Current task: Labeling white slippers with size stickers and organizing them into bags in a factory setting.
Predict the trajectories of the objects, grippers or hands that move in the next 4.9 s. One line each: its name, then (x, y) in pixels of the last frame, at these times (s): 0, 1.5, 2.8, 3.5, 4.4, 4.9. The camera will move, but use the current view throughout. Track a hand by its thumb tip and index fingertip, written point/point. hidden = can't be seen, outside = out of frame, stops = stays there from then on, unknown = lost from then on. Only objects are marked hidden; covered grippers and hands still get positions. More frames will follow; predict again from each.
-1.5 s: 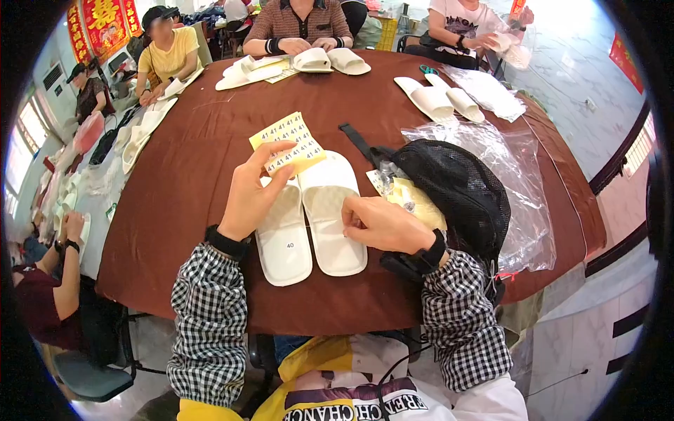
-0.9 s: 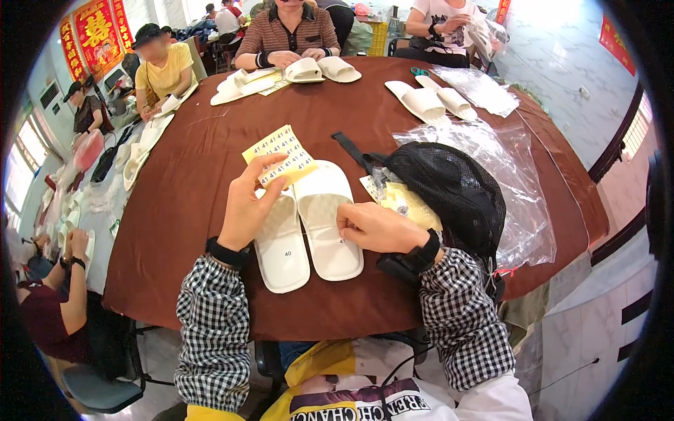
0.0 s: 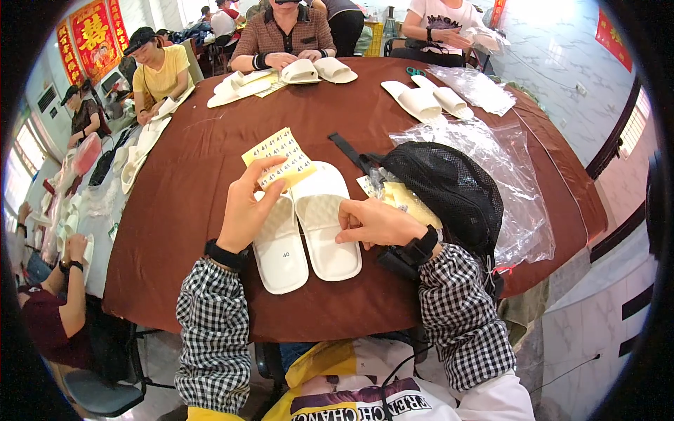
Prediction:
yellow sheet of size 41 stickers: (279, 160) (306, 180) (302, 193) (311, 195) (341, 168) (326, 180)
white slipper labeled 40: (279, 241) (279, 241) (279, 241) (279, 241) (279, 241) (261, 228)
left hand: (281, 182)/(283, 161) (303, 205)/(307, 174) (297, 195)/(298, 173) (295, 196)/(304, 169) (322, 273)/(340, 240) (333, 293)/(330, 258)
right hand: (340, 236)/(349, 229) (337, 188)/(342, 168) (318, 214)/(315, 195) (326, 205)/(318, 188) (356, 169)/(348, 159) (340, 190)/(332, 173)

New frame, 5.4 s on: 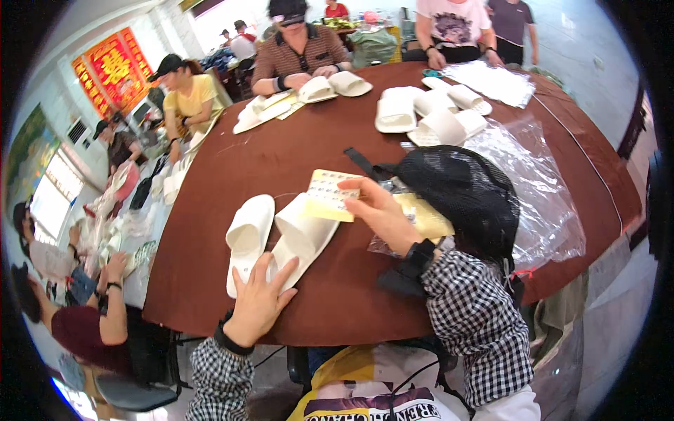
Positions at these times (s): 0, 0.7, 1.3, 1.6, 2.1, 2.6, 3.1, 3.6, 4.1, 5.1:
yellow sheet of size 41 stickers: (333, 196) (342, 186) (466, 102) (461, 109) (328, 100) (325, 154) (339, 200) (296, 164) (338, 177) (315, 201)
white slipper labeled 40: (249, 242) (172, 232) (166, 215) (153, 238) stops
white slipper labeled 41: (301, 237) (206, 200) (175, 203) (171, 210) stops
white slipper labeled 45: (447, 128) (447, 128) (447, 128) (438, 134) (334, 151) (295, 214) (304, 227) (306, 231) (342, 245) (343, 252)
white slipper: (397, 109) (397, 109) (397, 109) (397, 109) (334, 132) (273, 279) (273, 279) (280, 280) (288, 259) (296, 264)
left hand: (289, 292)/(296, 261) (205, 232)/(198, 217) (180, 222)/(177, 209) (208, 219)/(205, 198) (255, 202)/(253, 183) (260, 206)/(260, 196) (271, 236)/(262, 210) (257, 264)/(250, 222) (302, 227)/(312, 196) (316, 229)/(322, 187)
right hand: (345, 202)/(339, 187) (358, 194)/(351, 180) (448, 118)/(463, 93) (450, 132)/(460, 106) (344, 135)/(342, 96) (339, 186)/(331, 147) (356, 246)/(348, 195) (316, 211)/(304, 162) (366, 221)/(349, 172) (332, 224)/(323, 190)

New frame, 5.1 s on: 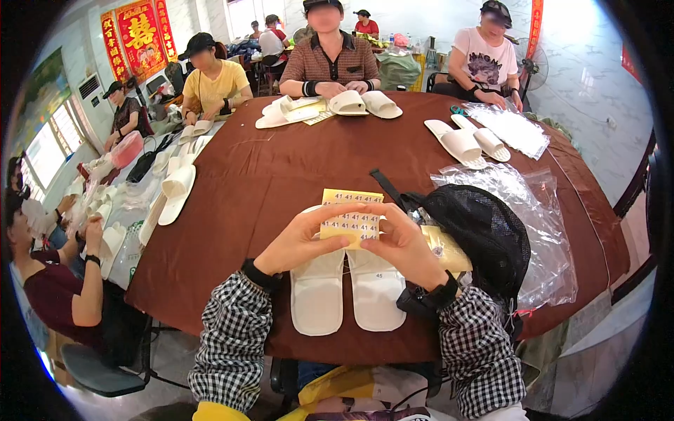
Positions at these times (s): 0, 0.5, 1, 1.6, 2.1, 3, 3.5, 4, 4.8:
yellow sheet of size 41 stickers: (351, 218) (352, 210) (351, 213) (347, 211) (347, 212) (328, 196) (316, 195) (316, 200) (317, 201)
small size 41 sticker: hidden hidden hidden hidden (361, 230) (358, 243) (322, 280) stops
left hand: (349, 246)/(360, 205) (344, 237)/(354, 215) (349, 239)/(354, 222) (353, 235)/(353, 222) (351, 237)/(352, 224) (334, 218)/(331, 207) (328, 220)/(324, 198) (332, 221)/(327, 203) (332, 222)/(326, 203)
right hand: (363, 243)/(360, 209) (363, 239)/(365, 213) (365, 236)/(365, 216) (368, 233)/(368, 222) (369, 234)/(374, 229) (363, 242)/(365, 238) (326, 276)/(329, 274) stops

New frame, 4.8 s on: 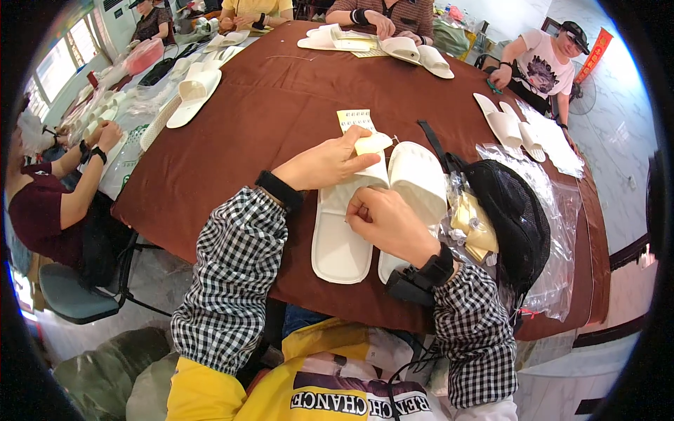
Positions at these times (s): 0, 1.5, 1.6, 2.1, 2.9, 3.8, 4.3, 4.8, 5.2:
left hand: (375, 158)/(369, 137) (374, 159)/(367, 139) (373, 159)/(366, 139) (372, 159)/(366, 137) (366, 157)/(360, 138) (360, 158)/(357, 137) (362, 159)/(358, 136) (370, 158)/(366, 134) (370, 159)/(368, 132)
right hand: (355, 218)/(356, 216) (352, 219)/(356, 214) (352, 218)/(356, 213) (363, 216)/(358, 208) (360, 250)/(345, 219) (352, 249)/(343, 221) (354, 248)/(342, 214) (369, 252)/(339, 223) (368, 249)/(343, 219)

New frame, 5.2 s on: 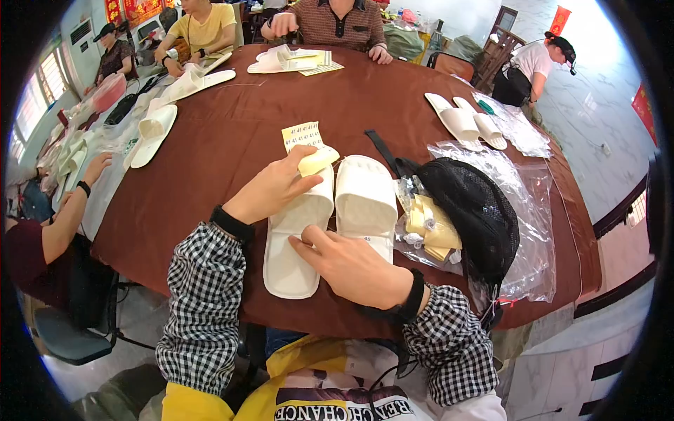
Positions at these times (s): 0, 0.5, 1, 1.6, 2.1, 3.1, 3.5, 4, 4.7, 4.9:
yellow sheet of size 41 stickers: (307, 146) (308, 142) (338, 167) (401, 181) (345, 180) (308, 141) (305, 136) (307, 137) (313, 145) (314, 147)
left hand: (317, 177)/(314, 151) (316, 173)/(314, 147) (326, 192)/(339, 178) (325, 199)/(348, 181) (331, 188)/(341, 139) (289, 150)/(308, 144) (292, 148)/(308, 136) (295, 152)/(309, 139) (320, 179)/(314, 140) (323, 195)/(313, 141)
right hand: (326, 265)/(297, 239) (334, 262)/(306, 245) (367, 177)/(365, 150) (414, 178)/(403, 167) (371, 202)/(358, 184) (390, 244)/(372, 233) (339, 251)/(300, 234) (338, 255)/(305, 237) (337, 259)/(307, 237) (337, 262)/(308, 240)

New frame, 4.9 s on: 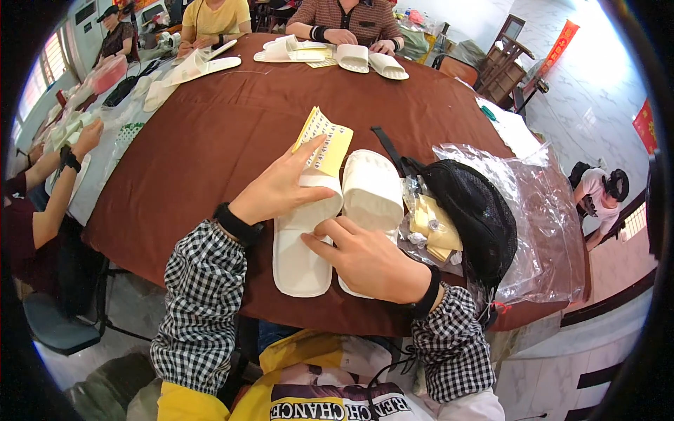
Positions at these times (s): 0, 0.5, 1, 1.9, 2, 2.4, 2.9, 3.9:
yellow sheet of size 41 stickers: (323, 143) (322, 142) (330, 143) (337, 128) (336, 134) (360, 210) (408, 188) (380, 207)
left hand: (330, 193)/(322, 136) (325, 194)/(322, 134) (339, 192)/(330, 135) (342, 173)/(338, 129) (335, 182)/(330, 144) (375, 244)/(347, 196) (411, 215)/(416, 181) (385, 241)/(366, 195)
right hand: (341, 262)/(312, 238) (398, 237)/(378, 222) (403, 257)/(381, 238) (350, 257)/(316, 236) (359, 258)/(326, 236) (404, 249)/(384, 228) (418, 232)/(401, 209) (398, 249)/(383, 226)

